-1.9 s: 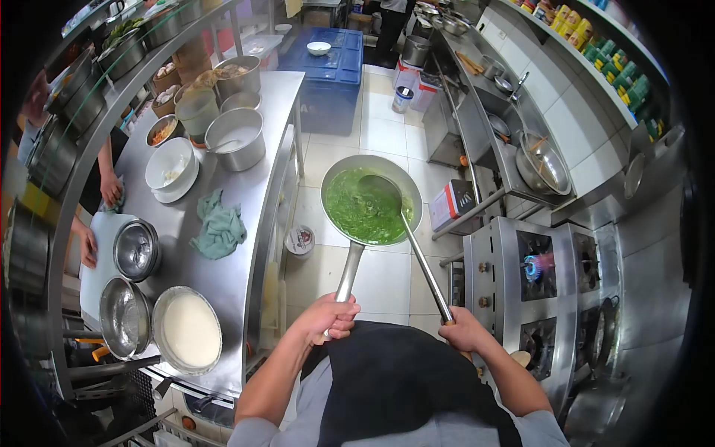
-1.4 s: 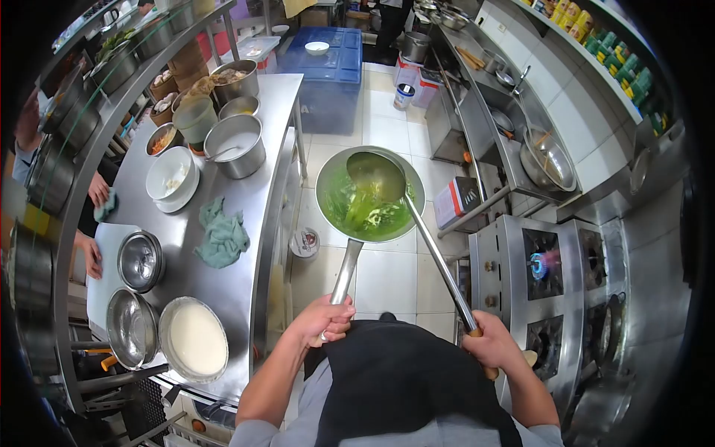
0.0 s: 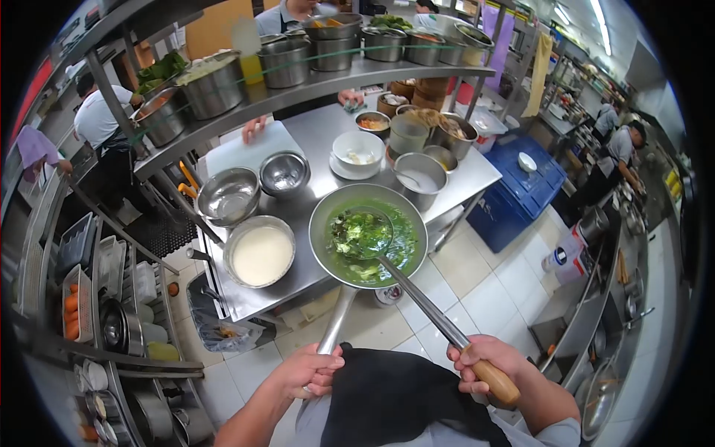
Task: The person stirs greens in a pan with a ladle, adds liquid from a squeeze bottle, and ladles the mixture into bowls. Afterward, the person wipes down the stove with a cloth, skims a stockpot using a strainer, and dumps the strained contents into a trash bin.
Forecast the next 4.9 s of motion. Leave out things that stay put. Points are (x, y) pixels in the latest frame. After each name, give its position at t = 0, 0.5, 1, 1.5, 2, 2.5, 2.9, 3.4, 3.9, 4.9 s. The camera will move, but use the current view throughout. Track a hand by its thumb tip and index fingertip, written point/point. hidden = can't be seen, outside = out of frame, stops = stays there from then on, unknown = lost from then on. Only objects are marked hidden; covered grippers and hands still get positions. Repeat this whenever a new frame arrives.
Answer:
steel frying pan: (368, 236) (331, 199) (369, 179) (370, 181) (366, 182) (360, 182) (355, 183) (351, 180) (350, 181) (345, 175)
steel ladle with wooden handle: (416, 295) (399, 232) (443, 179) (431, 131) (418, 146) (415, 151) (420, 158) (408, 165) (428, 204) (401, 167)
left hand: (341, 361)/(332, 358) (333, 318)/(328, 315) (403, 277)/(396, 278) (415, 276)/(408, 277) (407, 281)/(400, 282) (397, 283)/(389, 284) (391, 280)/(380, 282) (388, 282)/(379, 283) (391, 273)/(380, 277) (385, 274)/(373, 277)
right hand: (463, 362)/(459, 358) (446, 271)/(440, 273) (483, 197)/(477, 201) (465, 147)/(460, 151) (438, 173)/(440, 177) (441, 191)/(445, 190) (472, 197)/(469, 196) (468, 187)/(469, 184) (488, 238)/(490, 233) (460, 202)/(461, 197)

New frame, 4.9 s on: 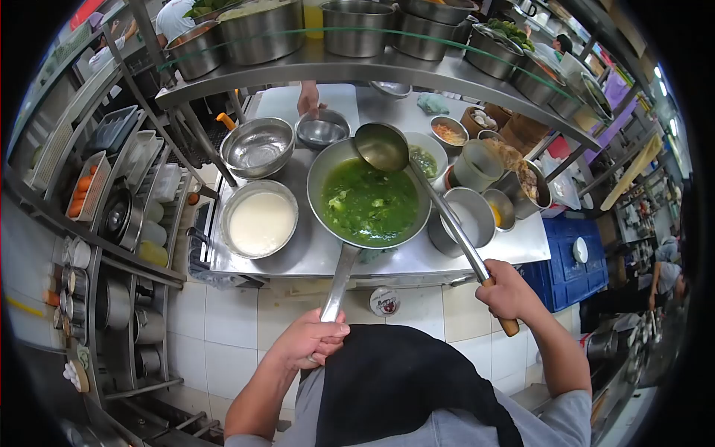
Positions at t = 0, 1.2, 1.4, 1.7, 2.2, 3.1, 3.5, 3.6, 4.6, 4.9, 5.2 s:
steel ladle with wooden handle: (442, 212) (458, 231) (476, 207) (474, 196) (470, 199) (449, 203) (427, 259) (425, 263) (487, 194) (478, 193) (479, 190)
left hand: (348, 328)/(335, 323) (349, 314)/(340, 310) (350, 315)/(341, 310) (350, 318)/(341, 313) (344, 322)/(339, 317) (338, 324)/(331, 318) stops
right hand: (483, 291)/(488, 285) (494, 293)/(486, 290) (503, 263)/(494, 260) (481, 243)/(480, 245) (474, 248)/(474, 251) (501, 264)/(500, 257) (492, 320)/(486, 317) (488, 325)/(481, 322) (510, 238)/(505, 238) (487, 241)/(487, 242) (482, 249)/(484, 249)

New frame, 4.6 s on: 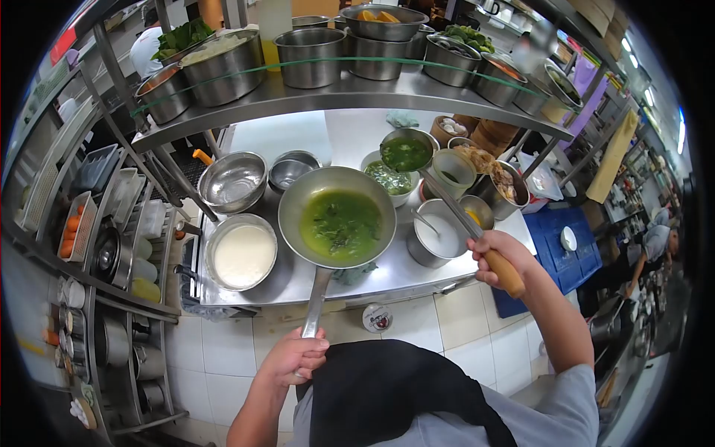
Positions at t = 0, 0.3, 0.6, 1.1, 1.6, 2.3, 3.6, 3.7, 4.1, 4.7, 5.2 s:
steel frying pan: (336, 218) (335, 217) (337, 215) (332, 214) (323, 204) (319, 204) (315, 205) (315, 205) (319, 205) (312, 198) (317, 192)
steel ladle with wooden handle: (452, 207) (446, 205) (447, 201) (448, 206) (428, 222) (411, 282) (444, 204) (444, 205) (449, 205) (416, 224) (405, 271)
left hand: (327, 343)/(316, 338) (326, 344)/(315, 340) (326, 344)/(314, 340) (323, 346)/(314, 340) (323, 338)/(311, 331) (334, 327)/(322, 323) (319, 339)/(309, 333) (319, 339)/(308, 333) (318, 336)/(307, 332) (319, 333)/(305, 327) (341, 316)/(328, 315)
right hand: (480, 247)/(476, 247) (461, 251)/(462, 252) (457, 258)/(460, 258) (468, 250)/(465, 252) (462, 292)/(464, 287) (453, 335)/(444, 333) (459, 249)/(462, 254) (457, 256)/(459, 260) (463, 253)/(462, 255) (450, 290)/(455, 283) (437, 339)/(435, 335)

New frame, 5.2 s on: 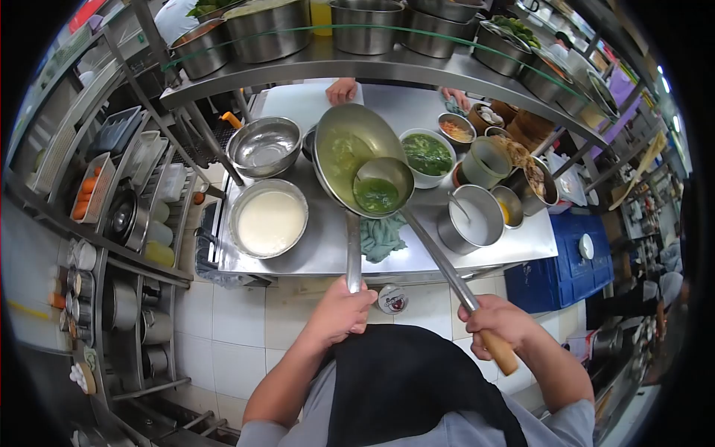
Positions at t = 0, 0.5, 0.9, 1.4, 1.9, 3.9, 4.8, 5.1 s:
steel frying pan: (362, 161) (360, 177) (362, 181) (363, 186) (452, 253) outside stops
steel ladle with wooden handle: (436, 254) (473, 224) (484, 199) (473, 235) (471, 344) outside stops
left hand: (375, 293)/(361, 291) (372, 312)/(360, 307) (379, 333)/(372, 329) (334, 340)/(326, 333) (345, 423)/(346, 407) (476, 431)/(478, 424) outside outside
right hand: (470, 325)/(467, 321) (511, 284)/(506, 279) (485, 255)/(486, 255) (460, 304)/(458, 303) outside/(461, 440) outside/(402, 442) outside outside

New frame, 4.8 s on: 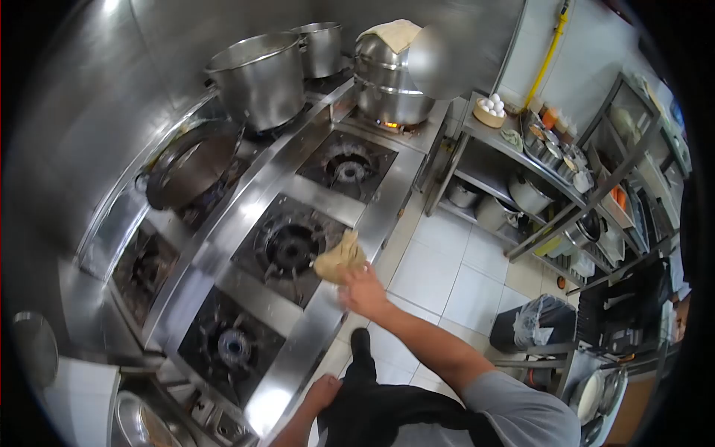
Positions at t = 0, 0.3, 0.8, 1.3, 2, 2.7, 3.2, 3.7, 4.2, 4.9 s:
beige wiping cloth: (340, 259) (348, 246) (435, 141) (340, 127) (235, 239) (209, 384) (276, 417) (300, 310) (339, 255) (363, 206)
left hand: (341, 384)/(336, 383) (328, 370)/(326, 371) (360, 280)/(359, 286) (391, 302)/(392, 309) (440, 377)/(440, 377) (402, 405)/(406, 405) (381, 410)/(383, 408) (367, 388)/(356, 388) (342, 245)/(337, 241) (363, 218)/(345, 220)
right hand: (343, 291)/(344, 271) (352, 249)/(345, 233) (430, 138)/(429, 133) (349, 120)/(351, 115) (227, 249)/(229, 244) (221, 417)/(219, 412) (312, 426)/(310, 423) (325, 345)/(322, 344) (359, 237)/(339, 239) (387, 199)/(377, 202)

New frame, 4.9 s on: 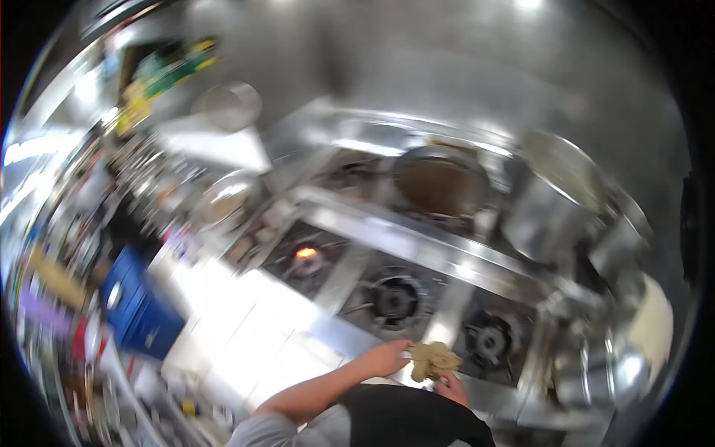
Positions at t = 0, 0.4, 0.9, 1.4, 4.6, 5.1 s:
round mesh strainer: (229, 107) (229, 107) (247, 86) (333, 215) hidden hidden
left hand: (404, 360)/(405, 344) (204, 227)/(203, 224) (218, 84)/(220, 87) (288, 216)/(284, 210) unknown
right hand: (435, 384)/(435, 374) (371, 364)/(374, 361) (363, 372)/(370, 370) (338, 325)/(347, 300) unknown

